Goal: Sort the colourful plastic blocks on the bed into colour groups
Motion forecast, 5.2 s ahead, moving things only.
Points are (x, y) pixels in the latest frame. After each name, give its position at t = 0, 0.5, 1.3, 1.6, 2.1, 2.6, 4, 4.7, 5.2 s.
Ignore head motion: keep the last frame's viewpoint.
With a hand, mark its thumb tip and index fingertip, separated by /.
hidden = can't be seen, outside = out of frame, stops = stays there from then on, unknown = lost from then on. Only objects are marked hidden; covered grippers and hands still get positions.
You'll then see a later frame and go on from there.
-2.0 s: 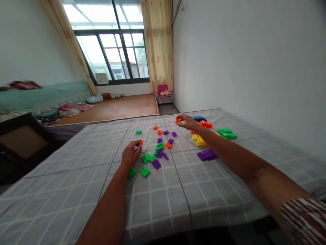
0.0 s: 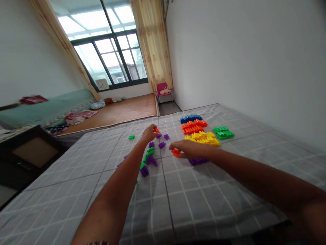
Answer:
orange plastic block: (176, 152) (205, 123) hidden hidden hidden hidden hidden hidden hidden
orange plastic block: (156, 131) (182, 127) hidden hidden hidden hidden hidden hidden hidden
orange plastic block: (138, 149) (138, 149) (138, 149) (138, 149) (138, 149) (134, 153) (181, 133) hidden hidden
left hand: (158, 134)/(157, 129) (186, 130)/(184, 126) (192, 132)/(188, 127) (180, 130)/(178, 128) (132, 151)/(135, 148) (135, 154)/(139, 151) (179, 133)/(179, 131) (161, 140)/(164, 137) (137, 172)/(143, 164)
right hand: (180, 155)/(172, 152) (205, 128)/(200, 124) (196, 128)/(191, 125) (194, 125)/(191, 124) (161, 139)/(159, 138) unknown

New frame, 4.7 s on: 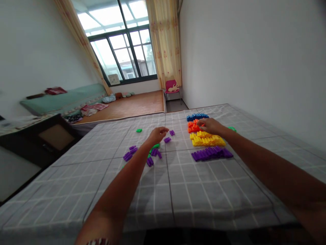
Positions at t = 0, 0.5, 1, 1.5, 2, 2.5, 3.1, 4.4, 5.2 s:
purple plastic block: (167, 140) (167, 140) (167, 140) (167, 140) (167, 140) (167, 140) (168, 139) (214, 163) (211, 169)
purple plastic block: (159, 154) (159, 154) (159, 154) (159, 154) (159, 154) (160, 153) (159, 151) (207, 163) hidden
purple plastic block: (155, 152) (155, 152) (156, 152) (187, 133) (229, 152) hidden hidden hidden hidden
left hand: (166, 134)/(170, 132) (143, 161)/(148, 155) (141, 155)/(145, 152) (140, 154)/(143, 151) (142, 151)/(145, 148) (160, 156)/(164, 153) (161, 152)/(163, 150) (209, 170)/(210, 166) (129, 151)/(133, 148)
right hand: (201, 128)/(198, 127) (162, 148)/(159, 147) (158, 155)/(155, 151) (186, 138)/(188, 133) (230, 148)/(234, 151) (177, 145)/(175, 142) (168, 143)/(165, 139) (220, 168)/(216, 165) (148, 165)/(149, 159)

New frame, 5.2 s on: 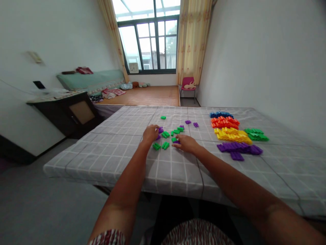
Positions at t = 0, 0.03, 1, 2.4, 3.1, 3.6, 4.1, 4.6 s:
purple plastic block: (182, 127) (182, 127) (182, 127) (182, 127) (182, 127) (182, 127) (183, 127) (223, 141)
purple plastic block: (177, 142) (176, 143) hidden (186, 140) hidden hidden (176, 139) (185, 135)
purple plastic block: (157, 137) (158, 137) (156, 137) (226, 154) hidden hidden hidden hidden
purple plastic block: (160, 130) (160, 130) (159, 130) (249, 157) hidden hidden hidden hidden
left hand: (158, 130)/(160, 129) (158, 130)/(160, 129) (158, 140)/(158, 134) (225, 160)/(225, 157) (200, 149)/(201, 147) (180, 141)/(184, 139) (180, 143)/(179, 138) (183, 140)/(186, 134)
right hand: (176, 145)/(176, 140) (174, 146)/(174, 140) (160, 130)/(157, 128) (254, 162)/(252, 157) (223, 151)/(219, 148) (184, 128)/(180, 126) (181, 131)/(180, 127) (223, 146)/(220, 140)

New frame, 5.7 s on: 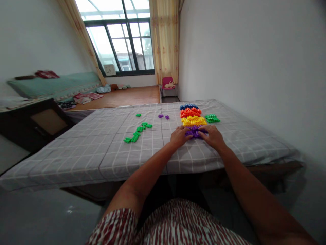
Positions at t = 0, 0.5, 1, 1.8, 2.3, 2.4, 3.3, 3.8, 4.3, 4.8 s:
purple plastic block: (167, 117) (167, 117) (166, 119) (165, 123) (176, 132) (185, 131) hidden hidden hidden hidden
purple plastic block: (160, 116) (160, 116) (160, 116) (161, 128) (158, 128) (161, 127) hidden hidden hidden hidden
left hand: (191, 136)/(189, 131) (161, 128)/(163, 128) (154, 126)/(158, 123) (159, 128)/(162, 127) (159, 129)/(159, 125) (163, 129)/(164, 125) (182, 124)/(184, 122) (185, 126)/(183, 126) (186, 127)/(182, 125) (188, 128)/(188, 128)
right hand: (199, 132)/(198, 130) (169, 126)/(167, 123) unknown

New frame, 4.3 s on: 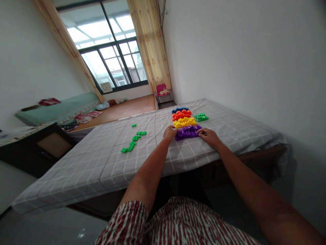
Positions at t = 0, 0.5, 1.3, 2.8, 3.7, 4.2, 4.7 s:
green plastic block: (131, 148) (131, 148) (131, 148) (131, 148) (135, 144) (143, 143) (169, 120)
green plastic block: (124, 150) (124, 150) (124, 150) (135, 140) (134, 139) (134, 139) (134, 133)
left hand: (177, 130)/(174, 129) (178, 130)/(179, 130) (182, 135)/(182, 131) (133, 138)/(137, 134) (135, 142)/(137, 138) (133, 143)/(137, 138) (136, 136)/(135, 133)
right hand: (199, 135)/(197, 134) (200, 134)/(197, 133) (200, 134)/(197, 132) (147, 134)/(143, 132) (141, 144)/(139, 143) (148, 147)/(144, 144) (172, 124)/(170, 120)

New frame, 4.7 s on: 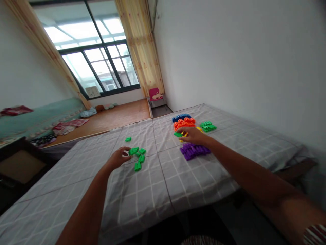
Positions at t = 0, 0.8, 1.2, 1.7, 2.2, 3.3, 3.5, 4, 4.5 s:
green plastic block: (128, 139) (128, 139) (128, 139) (128, 139) (129, 140) (128, 141) (134, 133) (179, 120) (200, 121)
green plastic block: (178, 135) (217, 124) (217, 126) (217, 126) (217, 126) hidden hidden hidden hidden
green plastic block: (132, 152) (208, 122) hidden hidden hidden hidden hidden hidden hidden
green plastic block: (135, 150) (135, 150) (135, 150) (135, 150) (135, 150) (142, 138) (143, 129) (215, 121) hidden
left hand: (134, 156)/(133, 150) (205, 127)/(203, 122) (207, 126)/(203, 120) (135, 146)/(136, 141) (129, 145)/(131, 140) (129, 142)/(127, 139) (134, 136)/(132, 131) (178, 124)/(179, 119) (198, 123)/(199, 118)
right hand: (181, 138)/(177, 134) (218, 124)/(215, 123) (221, 122)/(218, 121) (223, 116)/(219, 113) (140, 149)/(137, 148) (143, 141)/(142, 140) (145, 131)/(145, 132) (215, 123)/(217, 122) (219, 118)/(217, 123)

